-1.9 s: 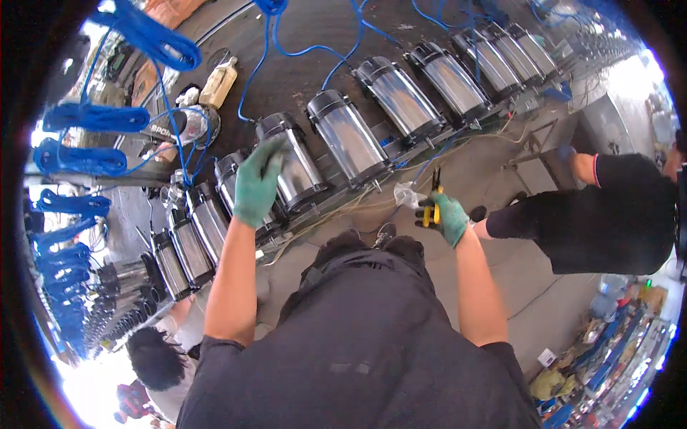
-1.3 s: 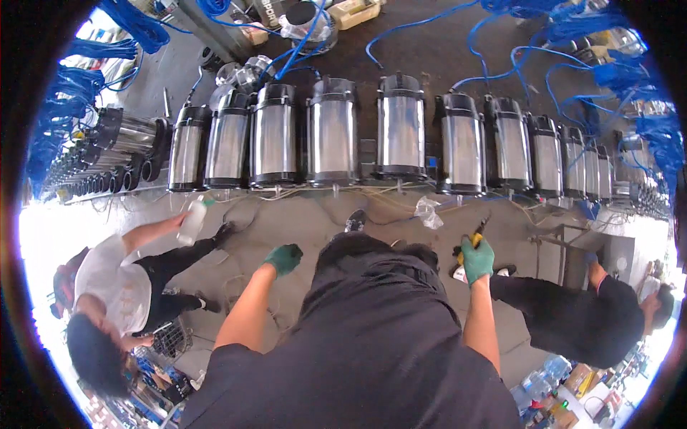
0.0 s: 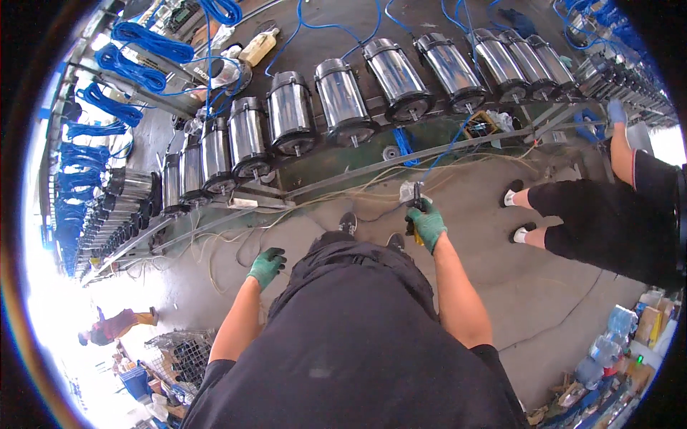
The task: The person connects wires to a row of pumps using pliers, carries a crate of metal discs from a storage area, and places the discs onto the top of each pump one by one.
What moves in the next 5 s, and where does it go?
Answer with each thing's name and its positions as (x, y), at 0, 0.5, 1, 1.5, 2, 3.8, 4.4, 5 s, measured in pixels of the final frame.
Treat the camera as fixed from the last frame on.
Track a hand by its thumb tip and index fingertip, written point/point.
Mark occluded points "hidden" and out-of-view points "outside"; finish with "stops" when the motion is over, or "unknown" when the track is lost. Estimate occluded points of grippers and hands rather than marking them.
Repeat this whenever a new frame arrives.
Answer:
yellow-handled pliers: (418, 209) (435, 134) (423, 115) (423, 118) (361, 167) (433, 266) (211, 310) (276, 404)
left hand: (280, 260)/(284, 252) (274, 283)/(278, 281) (273, 290)/(276, 288) (271, 281)/(276, 279) (277, 298)/(281, 296) (299, 355)/(302, 351) (241, 311)/(227, 298) (299, 383)/(311, 387)
right hand: (410, 210)/(408, 204) (420, 126)/(425, 130) (416, 105)/(422, 106) (422, 104)/(426, 103) (365, 142)/(365, 148) (433, 254)/(433, 257) (207, 292)/(211, 293) (250, 317)/(253, 315)

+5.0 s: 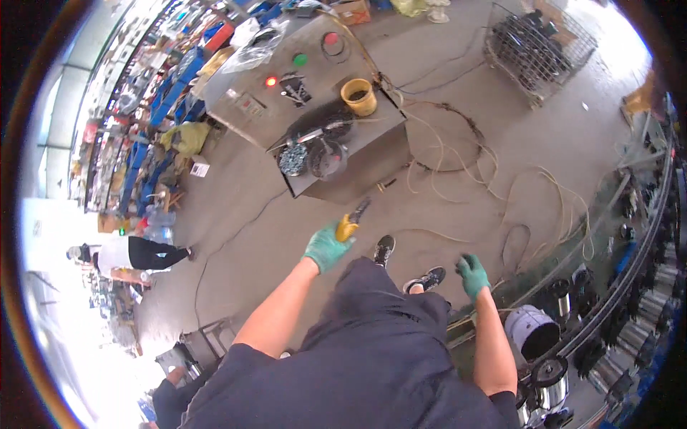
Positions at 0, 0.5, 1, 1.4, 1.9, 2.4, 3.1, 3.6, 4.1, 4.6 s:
yellow-handled pliers: (352, 221) (280, 179) (290, 160) (288, 162) (287, 164) (287, 164) (287, 164) (287, 164) hidden hidden
left hand: (353, 239)/(341, 231) (283, 197)/(273, 191) (291, 169)/(291, 149) (288, 169)/(289, 148) (275, 196)/(274, 191) (282, 315)/(283, 311) (256, 284)/(257, 285) (301, 158)/(319, 165) (488, 231)/(487, 255) (556, 296)/(545, 307)
right hand: (460, 262)/(461, 255) (468, 313)/(472, 307) (412, 323)/(415, 325) (404, 324)/(408, 323) (420, 218)/(438, 211) (368, 108)/(363, 104) (360, 111)/(356, 108) (331, 146)/(325, 142) (456, 238)/(462, 232) (547, 294)/(545, 294)

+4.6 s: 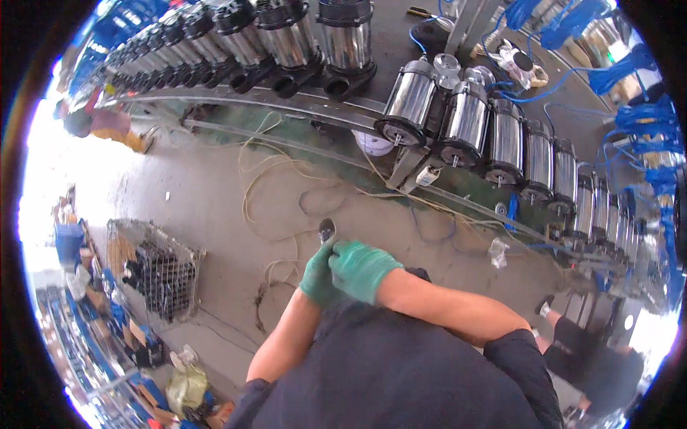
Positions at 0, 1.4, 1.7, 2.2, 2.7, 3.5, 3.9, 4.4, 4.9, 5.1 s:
handful of small dark metal parts: hidden (322, 182) (318, 173) (272, 170) (265, 165) (282, 160) (307, 169) (319, 161) (303, 158) (295, 160)
left hand: (331, 240)/(350, 244) (329, 169)/(338, 178) (324, 158)/(331, 168) (278, 149)/(285, 158) (270, 146)/(276, 154) (289, 143)/(301, 151) (317, 148)/(330, 154) (322, 141)/(336, 149) (311, 158)/(317, 153) (305, 162)/(309, 154)
right hand: (339, 274)/(340, 268) (338, 177)/(342, 171) (348, 166)/(353, 163) (407, 153)/(411, 150) (404, 146)/(410, 145) (371, 142)/(373, 141) (319, 166)/(322, 164) (352, 155)/(356, 149) (455, 184)/(458, 180) (446, 176)/(449, 170)

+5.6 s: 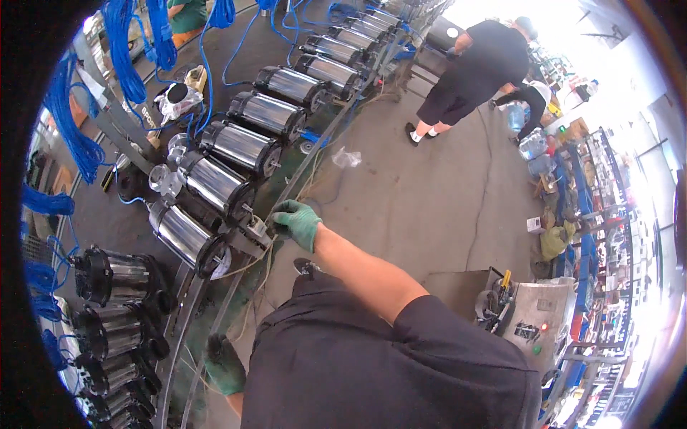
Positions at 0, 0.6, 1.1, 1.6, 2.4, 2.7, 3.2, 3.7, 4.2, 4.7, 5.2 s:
handful of small dark metal parts: (219, 353) (228, 370) (228, 376) (228, 376) (229, 373) (225, 372) (225, 325) (233, 315) (228, 319) (227, 342) (229, 352)
left hand: (222, 343)/(216, 336) (212, 367)/(217, 355) (212, 375)/(216, 364) (221, 374)/(223, 364) (214, 372)/(216, 360) (215, 366)/(222, 357) (209, 318)/(219, 305) (219, 302)/(228, 289) (211, 313)/(220, 300) (209, 336)/(215, 324) (212, 349)/(218, 337)
right hand: (274, 215)/(273, 209) (263, 204)/(261, 197) (254, 203)/(253, 196) (252, 203)/(251, 192) (253, 206)/(251, 197) (248, 202)/(246, 189) (233, 315)/(231, 307) (239, 302)/(238, 300) (254, 244)/(250, 238) (289, 166)/(287, 163) (279, 168)/(279, 162)

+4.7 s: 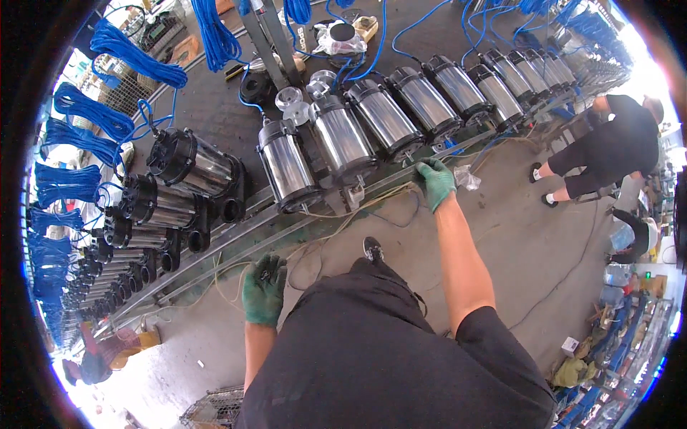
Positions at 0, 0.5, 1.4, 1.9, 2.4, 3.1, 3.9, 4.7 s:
handful of small dark metal parts: (265, 279) (261, 288) (265, 285) (300, 252) (322, 248) (323, 243) (306, 260) (300, 261)
left hand: (252, 265)/(265, 258) (247, 276)/(260, 269) (252, 273)/(265, 266) (288, 239)/(305, 232) (317, 226)/(335, 218) (307, 229)/(323, 223) (291, 253)/(302, 241) (283, 253)/(296, 242)
right hand: (419, 163)/(418, 159) (407, 157)/(410, 151) (408, 153)/(410, 148) (317, 247)/(316, 241) (334, 237)/(333, 234) (379, 210)/(376, 204) (448, 142)/(449, 137) (448, 144)/(450, 132)

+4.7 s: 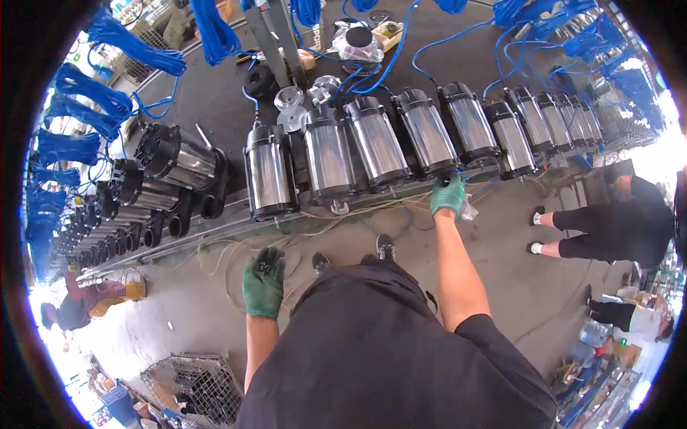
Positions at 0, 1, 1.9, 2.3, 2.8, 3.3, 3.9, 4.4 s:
handful of small dark metal parts: (265, 269) (267, 266) (270, 267) (273, 263) (312, 245) (323, 246) (339, 248) (341, 244)
left hand: (250, 259)/(265, 250) (252, 254)/(267, 246) (255, 257)/(270, 249) (258, 252)/(275, 246) (308, 223)/(328, 217) (319, 221)/(336, 215) (341, 227)/(347, 221) (340, 225)/(349, 221)
right hand: (444, 180)/(450, 168) (437, 178)/(441, 168) (433, 178)/(439, 166) (439, 175)/(443, 167) (328, 238)/(327, 234) (336, 240)/(332, 231) (358, 224)/(353, 220) (362, 229)/(358, 220)

